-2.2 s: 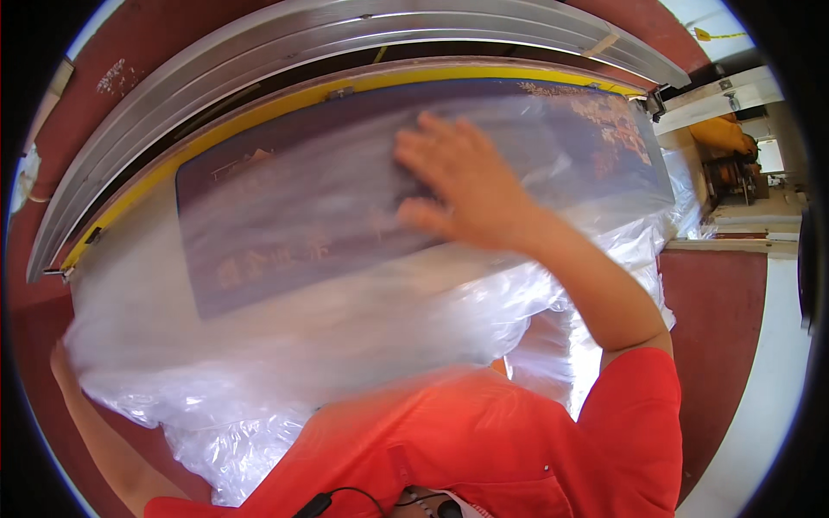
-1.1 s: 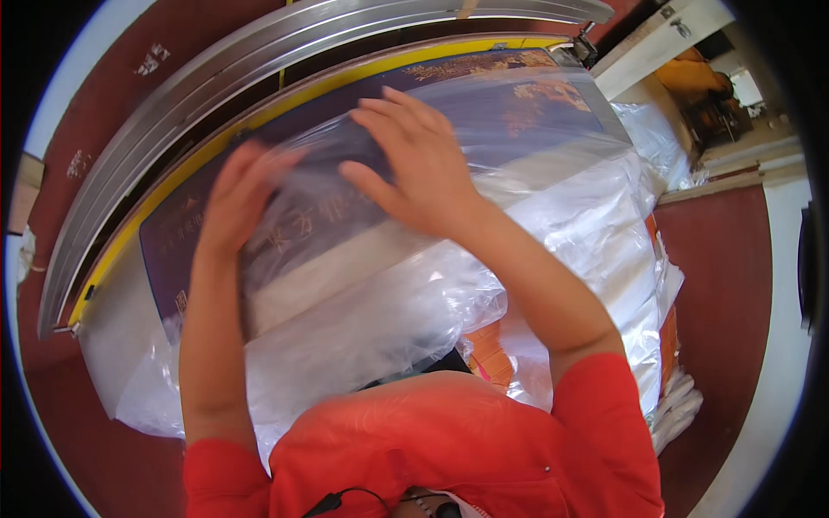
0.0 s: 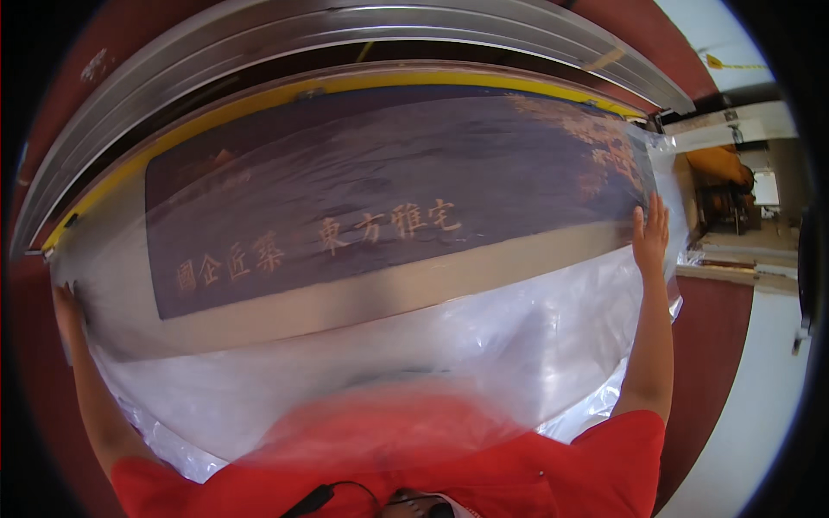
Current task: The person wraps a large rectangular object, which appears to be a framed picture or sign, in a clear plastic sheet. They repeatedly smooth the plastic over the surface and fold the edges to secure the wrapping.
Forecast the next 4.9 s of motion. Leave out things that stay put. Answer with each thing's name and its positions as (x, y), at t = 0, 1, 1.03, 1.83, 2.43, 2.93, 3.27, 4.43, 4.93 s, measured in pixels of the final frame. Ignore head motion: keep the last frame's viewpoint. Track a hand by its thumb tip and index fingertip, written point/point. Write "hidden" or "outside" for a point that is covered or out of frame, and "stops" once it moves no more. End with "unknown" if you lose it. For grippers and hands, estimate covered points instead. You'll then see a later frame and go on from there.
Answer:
large clear plastic sheet: (376, 272) (205, 329) (201, 329) (315, 370) (366, 289) (346, 269) (337, 267) (323, 235) (309, 238)
left hand: (66, 277)/(59, 276) (71, 251)/(79, 249) (72, 249)/(80, 247) (74, 246)/(73, 246) (65, 270)/(65, 276) (72, 261)/(73, 269) (48, 321)/(54, 305) (68, 205)/(82, 208) (59, 219)/(64, 216)
right hand: (636, 218)/(648, 201) (118, 390)/(115, 368) (118, 392)/(122, 378) (720, 317)/(719, 307) (706, 249)/(730, 204) (509, 147)/(528, 103) (502, 115)/(513, 108) (583, 89)/(577, 94) (506, 83)/(509, 87)

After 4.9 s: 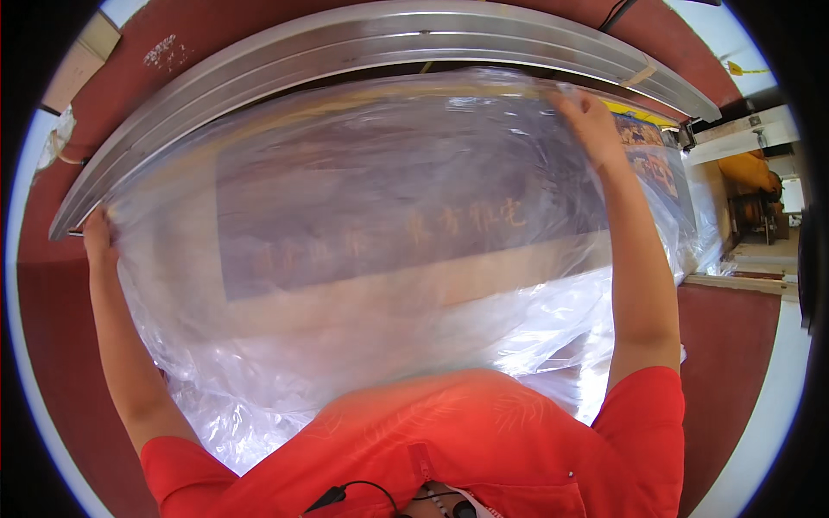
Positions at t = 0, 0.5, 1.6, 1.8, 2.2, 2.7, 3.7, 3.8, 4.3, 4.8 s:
large clear plastic sheet: (376, 233) (423, 258) (384, 309) (400, 307) (440, 317) (399, 313) (360, 299) (356, 299) (315, 291) (358, 248)
left hand: (100, 209)/(105, 206) (451, 128)/(433, 129) (132, 210)/(128, 213) (131, 214)/(127, 213) (140, 217)/(135, 212) (130, 278)/(128, 280) (126, 292)/(125, 297) (125, 306)/(125, 310) (89, 292)/(95, 291) (138, 168)/(141, 180)
right hand: (556, 95)/(557, 99) (500, 122)/(503, 131) (585, 365)/(590, 342) (642, 320)/(629, 302) (746, 253)/(751, 248) (475, 329)/(459, 263) (468, 115)/(485, 114) (466, 125)/(484, 121) (514, 93)/(509, 106) (552, 79)/(564, 96)

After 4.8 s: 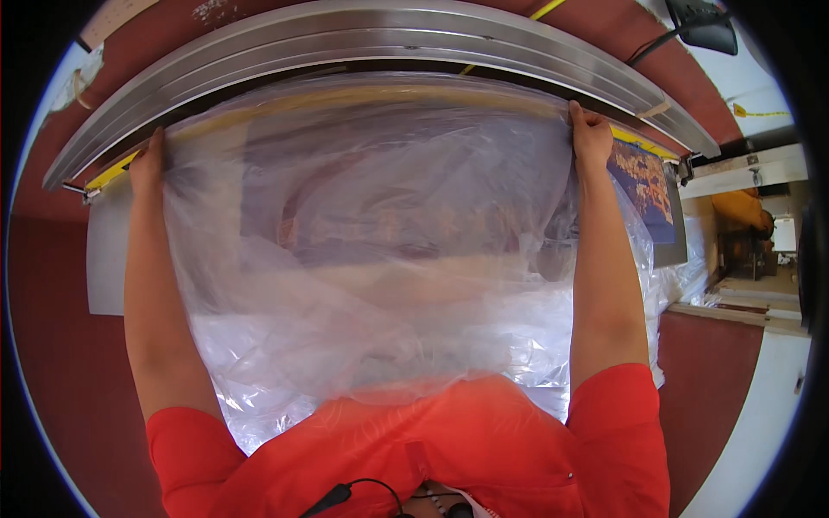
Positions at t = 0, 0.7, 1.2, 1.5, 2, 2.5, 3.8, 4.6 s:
large clear plastic sheet: (376, 240) (380, 244) (367, 346) (398, 374) (399, 405) (379, 372) (300, 342) (377, 347)
left hand: (156, 131)/(155, 146) (145, 139)/(157, 139) (124, 325)/(120, 324) (399, 263)/(391, 238) (272, 320)/(290, 285) unknown
right hand: (571, 104)/(579, 121) (580, 107)/(574, 116) (405, 210)/(415, 218) (408, 279)/(432, 265) (414, 349)/(394, 316) (664, 308)/(653, 304) (556, 152)/(541, 129) (678, 353)/(703, 299)

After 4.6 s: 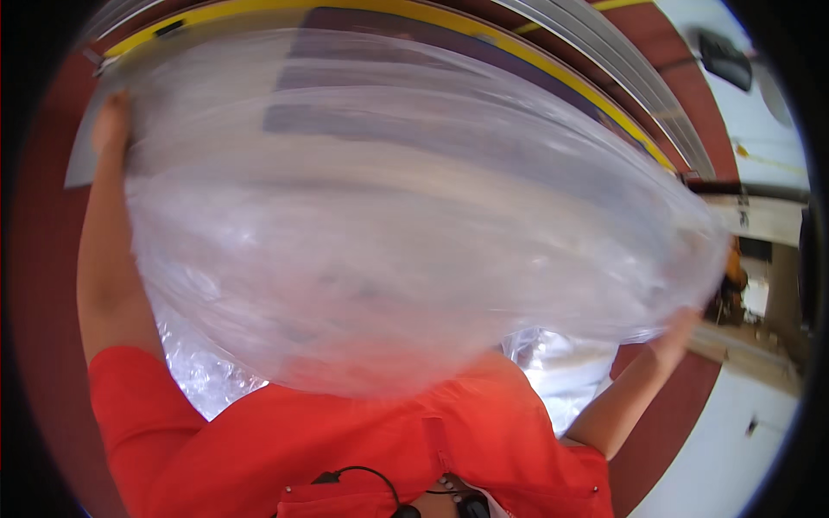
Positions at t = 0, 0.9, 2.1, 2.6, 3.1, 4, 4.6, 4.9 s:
large clear plastic sheet: (402, 220) (456, 193) (428, 145) (424, 152) (392, 175) (395, 170) (381, 170) (371, 163)
left hand: (124, 90)/(117, 99) (111, 109)/(104, 116) (173, 13)/(166, 30) (159, 24)/(167, 30) (121, 53)/(120, 51) (127, 114)/(116, 129) (79, 163)/(80, 169) (59, 159)/(68, 157)
right hand: (673, 298)/(693, 260) (618, 197)/(638, 177) (614, 109)/(613, 123) (621, 113)/(614, 121) (543, 100)/(543, 113) (536, 141)/(559, 110) (535, 97)/(550, 86) (546, 84)/(557, 90)

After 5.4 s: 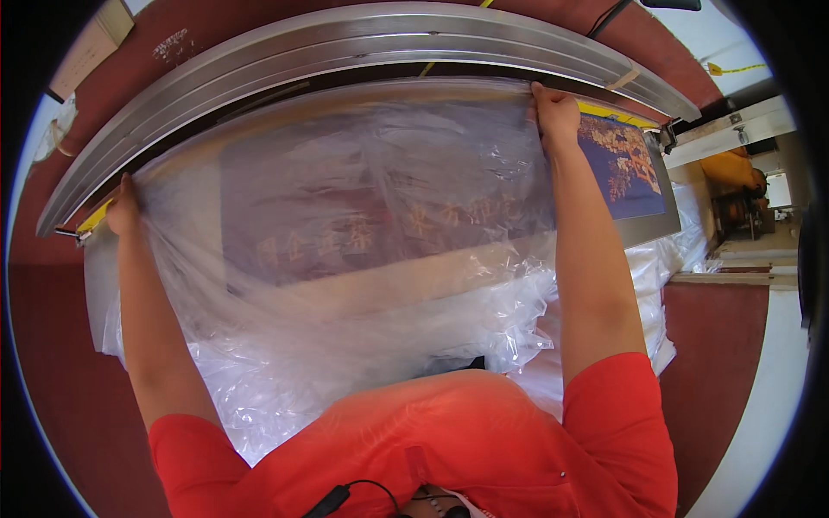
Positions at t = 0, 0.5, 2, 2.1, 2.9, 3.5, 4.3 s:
large clear plastic sheet: (337, 233) (347, 235) (201, 350) (198, 355) (307, 378) (307, 378) hidden
clear plastic sheet: hidden hidden hidden hidden (573, 352) (618, 337) (545, 261)
left hand: (121, 179)/(122, 195) (97, 220)/(99, 218) (231, 456)/(226, 454) (233, 460)/(227, 458) (429, 369)/(435, 339) (498, 382)/(506, 374) (114, 272)/(130, 246)
right hand: (534, 83)/(535, 100) (543, 83)/(537, 91) (579, 280)/(587, 265) (578, 276)/(585, 258) (556, 315)/(551, 310) (705, 263)/(706, 262) (673, 159)/(673, 159)

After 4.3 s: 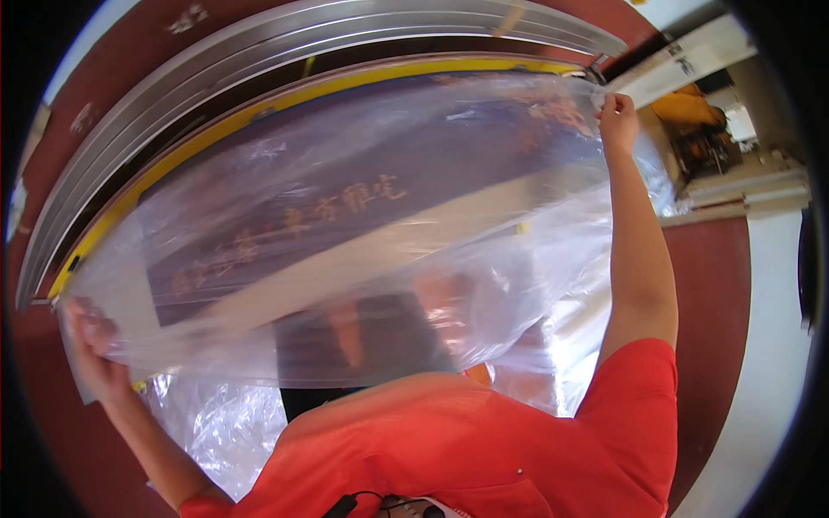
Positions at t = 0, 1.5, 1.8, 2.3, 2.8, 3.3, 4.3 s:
clear plastic sheet: (369, 240) (353, 271) (371, 243) (332, 249) (424, 312) stops
clear plastic sheet: hidden hidden (571, 338) (561, 353) (586, 346) (238, 323) (238, 291)
left hand: (71, 326)/(78, 302) (157, 300)/(137, 260) (141, 290)/(130, 258) (116, 273)/(106, 263) (551, 381)/(547, 355) unknown
right hand: (599, 95)/(601, 97) (625, 203)/(626, 193) (579, 373)/(587, 376) (573, 389)/(574, 388) (601, 316)/(597, 306) (438, 143)/(454, 154) (348, 146)/(365, 149)

